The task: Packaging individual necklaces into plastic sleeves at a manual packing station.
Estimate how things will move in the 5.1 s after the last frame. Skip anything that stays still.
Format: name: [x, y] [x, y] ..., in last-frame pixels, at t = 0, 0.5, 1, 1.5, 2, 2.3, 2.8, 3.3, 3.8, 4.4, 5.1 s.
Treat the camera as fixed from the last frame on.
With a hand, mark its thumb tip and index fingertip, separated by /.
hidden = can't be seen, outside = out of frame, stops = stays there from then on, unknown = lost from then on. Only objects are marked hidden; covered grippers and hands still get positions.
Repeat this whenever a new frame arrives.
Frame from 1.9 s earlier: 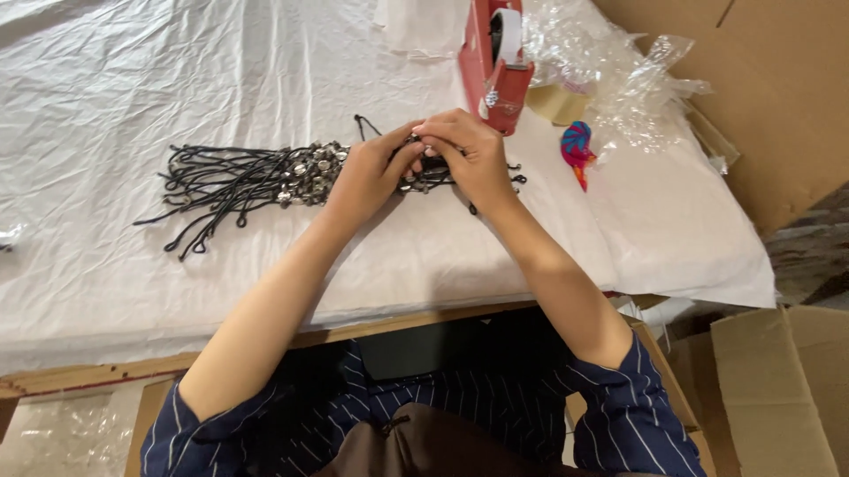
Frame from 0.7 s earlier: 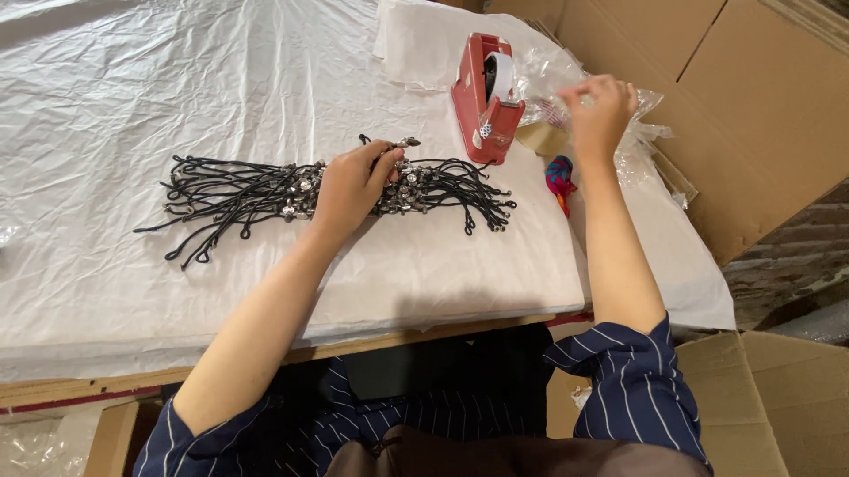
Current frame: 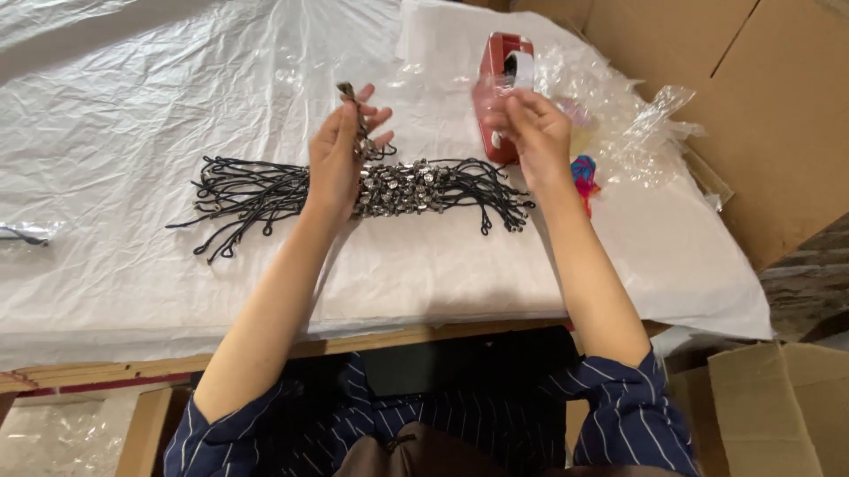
black cord necklace with metal beads: [362, 130] [327, 132] [328, 134] [326, 131] [382, 136] [427, 155] [455, 153] [425, 172] [422, 174] [439, 172] [440, 173]
clear plastic sleeve: [431, 77] [393, 92] [375, 99] [392, 109] [401, 117] [424, 119] [347, 113] [360, 107] [397, 121] [357, 115] [330, 121]
left hand: [352, 105]/[376, 111] [312, 99]/[335, 99] [315, 98]/[339, 101] [311, 96]/[335, 97] [387, 137]/[389, 129] [430, 165]/[427, 153] [318, 101]/[287, 90] [349, 112]/[306, 84] [387, 138]/[385, 128] [374, 123]/[369, 124] [385, 137]/[391, 136]
right hand: [511, 99]/[505, 96] [481, 125]/[476, 126] [479, 130]/[483, 113] [481, 132]/[489, 124] [407, 171]/[407, 145] [427, 157]/[427, 143] [461, 134]/[452, 140] [425, 158]/[421, 159] [422, 162]/[417, 156] [425, 160]/[436, 155] [430, 159]/[427, 150]

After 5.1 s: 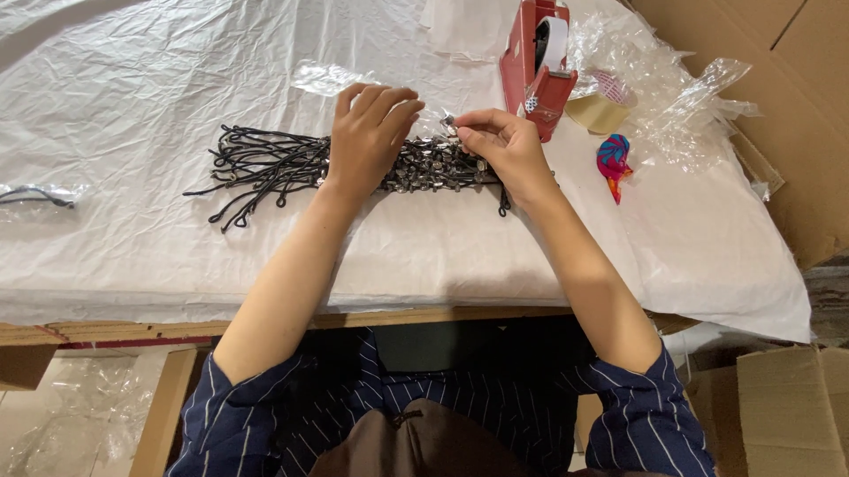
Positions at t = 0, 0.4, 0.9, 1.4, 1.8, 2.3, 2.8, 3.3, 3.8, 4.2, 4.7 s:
black cord necklace with metal beads: [470, 148] [459, 154] [460, 154] [454, 150] [456, 158] [452, 140] [460, 144] [460, 142] [459, 144] [453, 159] [462, 143]
clear plastic sleeve: [358, 90] [346, 107] [351, 114] [341, 110] [343, 116] [336, 107] [352, 114] [346, 110] [334, 122] [340, 112] [343, 121]
left hand: [414, 108]/[420, 107] [436, 136]/[450, 129] [432, 161]/[462, 110] [438, 147]/[448, 97] [439, 146]/[463, 126] [423, 121]/[431, 96] [441, 142]/[450, 107] [412, 147]/[415, 138] [417, 147]/[422, 137] [409, 140]/[422, 127] [438, 154]/[437, 136]
right hand: [459, 133]/[457, 123] [447, 159]/[453, 135] [445, 154]/[453, 135] [449, 144]/[457, 135] [446, 149]/[452, 140] [440, 143]/[445, 120] [437, 144]/[441, 130] [441, 140]/[445, 128] [442, 143]/[444, 133] [429, 164]/[429, 153] [444, 140]/[448, 131]

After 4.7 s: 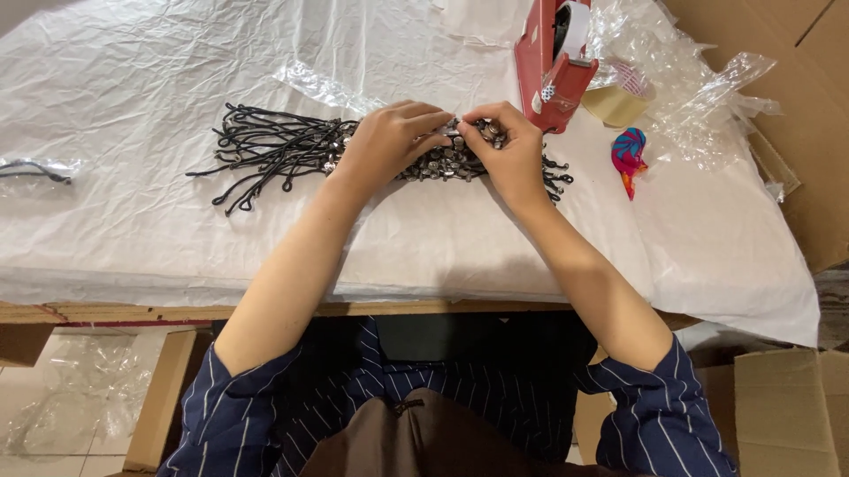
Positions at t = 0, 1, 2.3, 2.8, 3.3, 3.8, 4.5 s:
black cord necklace with metal beads: [478, 130] [480, 133] [470, 128] [469, 119] [473, 123] [470, 123] [453, 100]
clear plastic sleeve: [356, 102] [353, 108] [336, 111] [343, 100] [374, 99] [363, 100] [347, 62]
left hand: [452, 141]/[452, 121] [450, 140]/[455, 117] [448, 127]/[453, 110] [440, 117]/[447, 102] [454, 137]/[459, 113] [454, 139]/[458, 111] [434, 100]/[443, 83]
right hand: [459, 126]/[464, 116] [457, 127]/[463, 124] [473, 116]/[476, 110] [460, 118]/[462, 106] [467, 116]/[463, 110] [464, 115]/[460, 109] [451, 106]/[445, 84]

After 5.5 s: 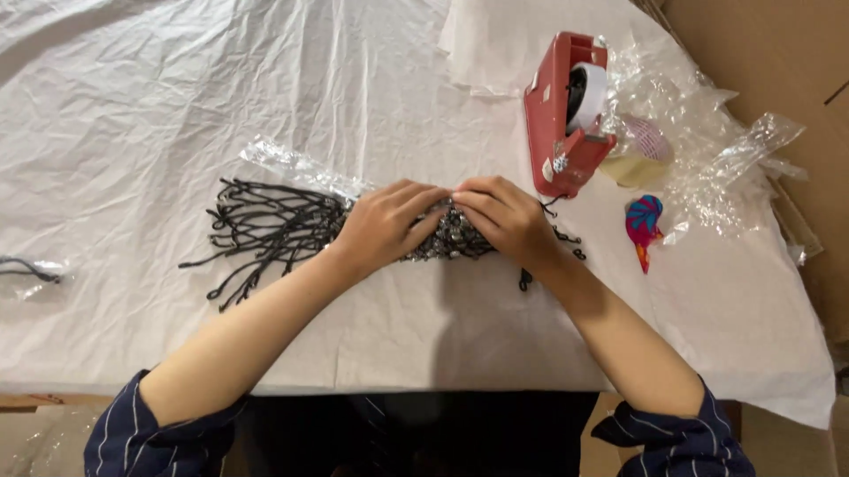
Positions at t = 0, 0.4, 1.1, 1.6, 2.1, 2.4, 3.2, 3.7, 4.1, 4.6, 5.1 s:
black cord necklace with metal beads: [459, 207] [481, 200] [483, 196] [476, 186] [480, 186] [478, 190] [474, 193] [466, 200] [464, 200] [464, 203] [465, 189]
clear plastic sleeve: [332, 182] [346, 177] [359, 157] [380, 146] [391, 148] [367, 149] [376, 150] [372, 146] [394, 139] [399, 138] [404, 146]
left hand: [444, 211]/[447, 193] [462, 203]/[462, 184] [450, 184]/[461, 174] [452, 189]/[446, 168] [448, 200]/[455, 177] [441, 200]/[452, 179] [456, 202]/[457, 177] [442, 196]/[457, 177] [441, 197]/[458, 176] [444, 203]/[459, 188] [460, 204]/[454, 176]
right hand: [459, 196]/[457, 195] [466, 196]/[470, 189] [465, 203]/[470, 185] [472, 198]/[473, 181] [473, 197]/[475, 181] [470, 201]/[470, 184] [466, 200]/[472, 187] [458, 208]/[456, 196] [457, 208]/[461, 201] [455, 209]/[457, 199] [473, 190]/[475, 186]

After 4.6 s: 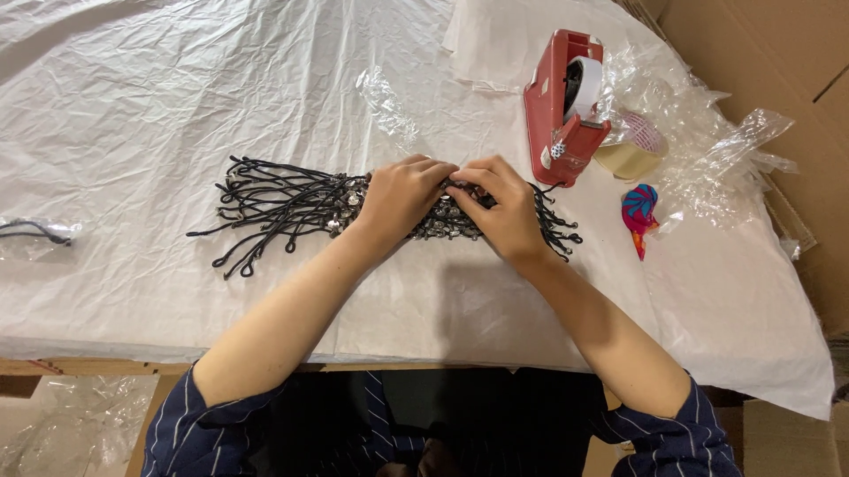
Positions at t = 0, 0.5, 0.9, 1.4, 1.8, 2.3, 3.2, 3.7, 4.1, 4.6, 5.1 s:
black cord necklace with metal beads: [459, 184] [459, 168] [455, 173] [455, 172] [453, 176] [459, 170] [458, 171] [457, 175] [457, 180] [451, 180] [388, 116]
clear plastic sleeve: [398, 123] [402, 126] [406, 123] [403, 124] [397, 128] [390, 129] [385, 135] [386, 134] [389, 137] [385, 137] [400, 109]
left hand: [440, 188]/[454, 172] [455, 184]/[449, 157] [452, 187]/[451, 161] [455, 186]/[450, 164] [455, 183]/[454, 166] [457, 182]/[455, 156] [458, 188]/[463, 156] [453, 186]/[462, 159] [460, 190]/[466, 159] [457, 184]/[466, 163] [387, 89]/[376, 66]
right hand: [449, 187]/[451, 175] [467, 169]/[468, 164] [461, 172]/[463, 163] [459, 173]/[460, 169] [456, 176]/[455, 172] [460, 179]/[457, 158] [472, 172]/[470, 166] [463, 177]/[462, 175] [460, 181]/[463, 178] [456, 184]/[453, 173] [442, 195]/[450, 148]

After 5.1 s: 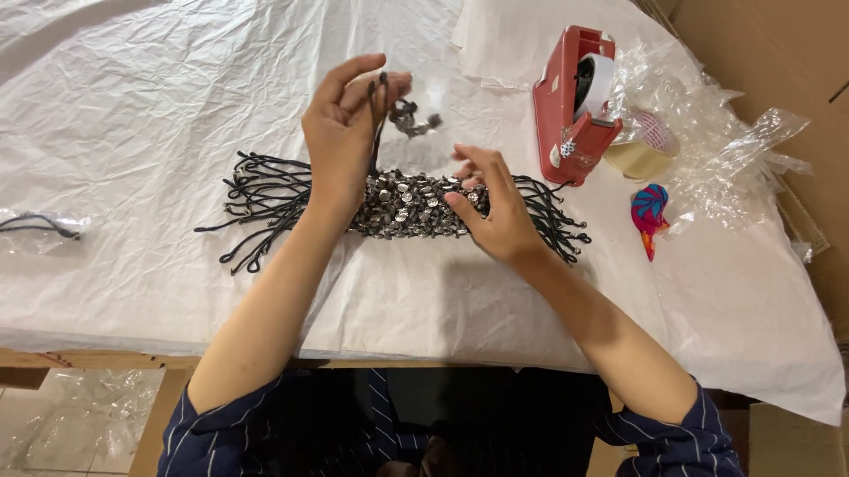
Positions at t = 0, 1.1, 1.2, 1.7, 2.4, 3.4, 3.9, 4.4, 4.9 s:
black cord necklace with metal beads: [397, 113] [463, 176] [462, 167] [457, 156] [492, 180] [473, 170] [505, 21] [499, 23] [493, 26]
clear plastic sleeve: [409, 106] [466, 140] [463, 121] [466, 124] [427, 131] [438, 126] [492, 46] [493, 33] [494, 17]
left hand: [396, 85]/[385, 62] [474, 171]/[468, 142] [467, 163]/[463, 135] [466, 153]/[458, 124] [477, 181]/[469, 166] [471, 162]/[468, 150] [392, 97]/[417, 100] [433, 106]/[432, 96] [443, 122]/[443, 86]
right hand: [450, 193]/[459, 146] [477, 160]/[476, 158] [478, 163]/[466, 154] [464, 167]/[461, 164] [482, 162]/[488, 156] [471, 166]/[484, 138] outside unknown

